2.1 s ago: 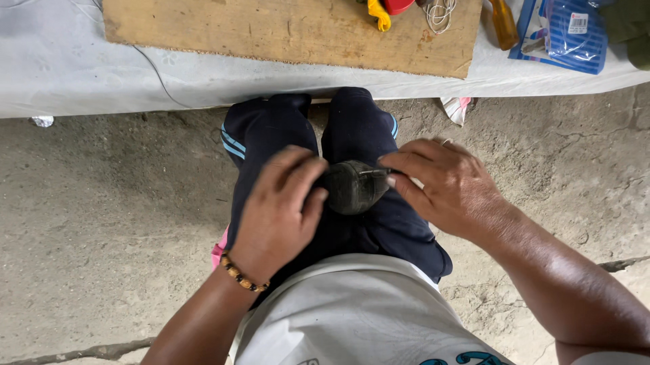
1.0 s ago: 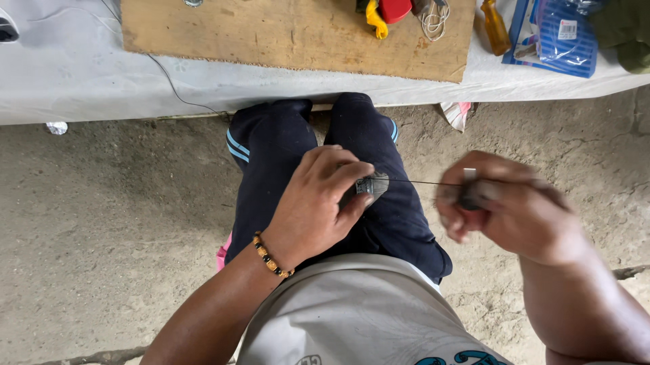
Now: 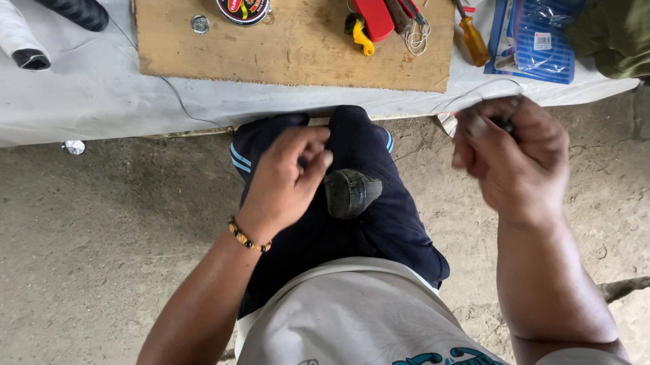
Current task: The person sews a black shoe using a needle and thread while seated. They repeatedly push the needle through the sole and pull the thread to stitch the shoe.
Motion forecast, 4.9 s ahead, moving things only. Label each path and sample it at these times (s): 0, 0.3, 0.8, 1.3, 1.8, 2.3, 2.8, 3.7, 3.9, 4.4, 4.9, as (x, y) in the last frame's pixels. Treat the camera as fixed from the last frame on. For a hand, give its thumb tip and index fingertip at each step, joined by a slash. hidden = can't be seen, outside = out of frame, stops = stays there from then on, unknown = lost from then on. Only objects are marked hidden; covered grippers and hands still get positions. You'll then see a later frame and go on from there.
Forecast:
black shoe: (350, 194) (350, 194) (348, 192) (349, 189) (348, 191) (350, 191) (363, 187) (365, 190) (368, 190) (368, 185) (363, 181)
sewing awl with dark handle: (502, 124) (404, 166) (423, 180) (379, 186) (391, 184) (408, 180) (412, 200) (388, 200) (393, 201) (388, 193) (389, 188)
black thread: (467, 96) (338, 195) (369, 182) (335, 192) (320, 196) (378, 182) (400, 165) stops
left hand: (326, 156)/(328, 137) (322, 200)/(315, 198) (328, 203)/(328, 185) (335, 204)/(315, 204) (309, 198)/(299, 199) (327, 191)/(323, 167) (369, 212)/(353, 156) (364, 206)/(364, 158) (374, 208)/(368, 164) (377, 204)/(372, 158) (375, 200)/(369, 157)
right hand: (474, 115)/(466, 120) (392, 166)/(380, 149) (414, 169)/(404, 191) (359, 191)/(384, 182) (365, 195)/(378, 186) (387, 181)/(387, 157) (410, 210)/(394, 185) (399, 205)/(381, 192) (404, 203)/(388, 196) (396, 195)/(387, 190) (382, 194)/(383, 184)

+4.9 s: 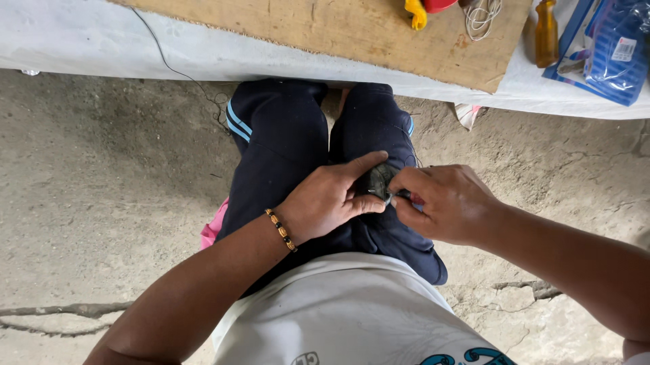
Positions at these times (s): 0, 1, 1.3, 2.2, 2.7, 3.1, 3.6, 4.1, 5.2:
black shoe: (377, 181) (372, 194) (381, 192) (385, 187) (385, 195) (385, 193) (387, 188) (387, 184) (380, 197)
sewing awl with dark handle: (403, 194) (397, 197) (398, 198) (418, 197) (421, 208) (412, 208) (409, 200) (407, 198) (400, 196)
black thread: (418, 160) (358, 189) (373, 191) (420, 166) (420, 166) (420, 166) (420, 166) (420, 166) (361, 208)
left hand: (384, 205)/(387, 153) (354, 195)/(358, 181) (367, 209)/(374, 189) (387, 210)/(389, 154) (381, 210)/(388, 159) (381, 211)/(389, 156) (389, 207)/(387, 152) (390, 207)/(394, 153) (352, 218)/(361, 220)
right hand: (395, 200)/(397, 188) (397, 204)/(413, 203) (397, 204)/(414, 201) (394, 203)/(430, 195) (424, 217)/(408, 194) (419, 215)/(401, 194) (421, 207)/(404, 195) (411, 203)/(404, 197) (404, 211)/(411, 203)

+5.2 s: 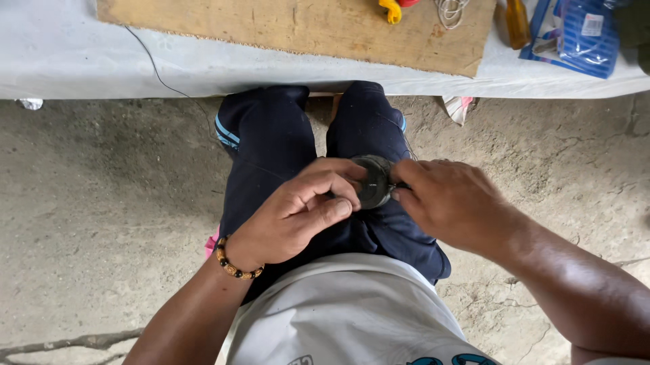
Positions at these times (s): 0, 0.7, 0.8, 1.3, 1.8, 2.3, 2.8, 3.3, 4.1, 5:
black shoe: (372, 181) (369, 182) (371, 178) (371, 180) (375, 185) (353, 177) (352, 183) (359, 183) stops
sewing awl with dark handle: (394, 186) (394, 188) (395, 184) (418, 185) (424, 188) (392, 180) (394, 186) (387, 181) hidden (424, 195)
black thread: (355, 198) (364, 191) (369, 183) (398, 178) (405, 175) (337, 176) (363, 178) (367, 187) hidden (405, 179)
left hand: (347, 206)/(356, 208) (354, 195)/(359, 188) (356, 189)/(364, 185) (373, 201)/(368, 152) (368, 202)/(370, 159) (317, 175)/(295, 193) (291, 174)/(285, 144) (345, 191)/(346, 178) (325, 196)/(348, 178) (344, 192)/(346, 182)
right hand: (400, 199)/(406, 191) (390, 196)/(400, 181) (389, 195)/(405, 178) (380, 202)/(420, 179) (395, 198)/(403, 185) (361, 189)/(386, 178) (389, 195)/(388, 179) (393, 179)/(388, 171) unknown

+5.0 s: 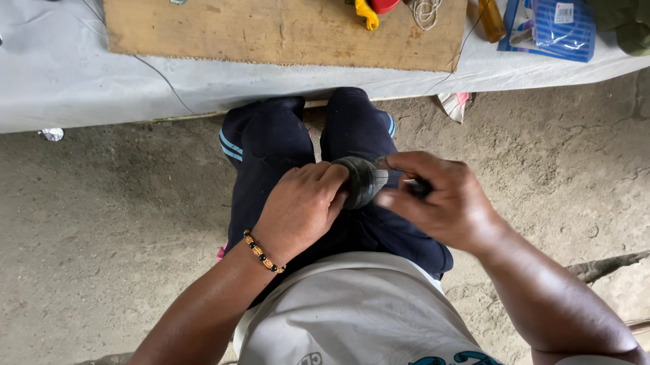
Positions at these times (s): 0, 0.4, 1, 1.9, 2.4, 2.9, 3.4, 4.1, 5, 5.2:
black shoe: (360, 181) (350, 180) (351, 184) (376, 178) (373, 174) (374, 175) (374, 177) (373, 173) (383, 165) (381, 168)
sewing awl with dark handle: (414, 186) (384, 184) (436, 162) (429, 181) (413, 187) (412, 186) (402, 181) (405, 180) (407, 167) (403, 167)
black thread: (391, 169) (333, 182) (411, 126) (457, 59) (457, 59) (457, 59) (457, 59) (457, 59) (370, 170) (377, 168)
left hand: (342, 192)/(342, 182) (329, 193)/(310, 191) (319, 197)/(295, 158) (387, 210)/(379, 143) (376, 188)/(379, 133) (378, 190)/(378, 135) (377, 195)/(376, 146) (384, 194)/(377, 145) (362, 183)/(365, 183) (373, 174)/(382, 168)
right hand: (385, 203)/(386, 169) (356, 189)/(388, 183) (406, 163)/(413, 149) (430, 188)/(412, 170) (419, 193)/(400, 173) (420, 190)/(398, 173) (422, 182)/(404, 177) (409, 182)/(402, 175) (404, 168)/(421, 169) (406, 169)/(415, 174)

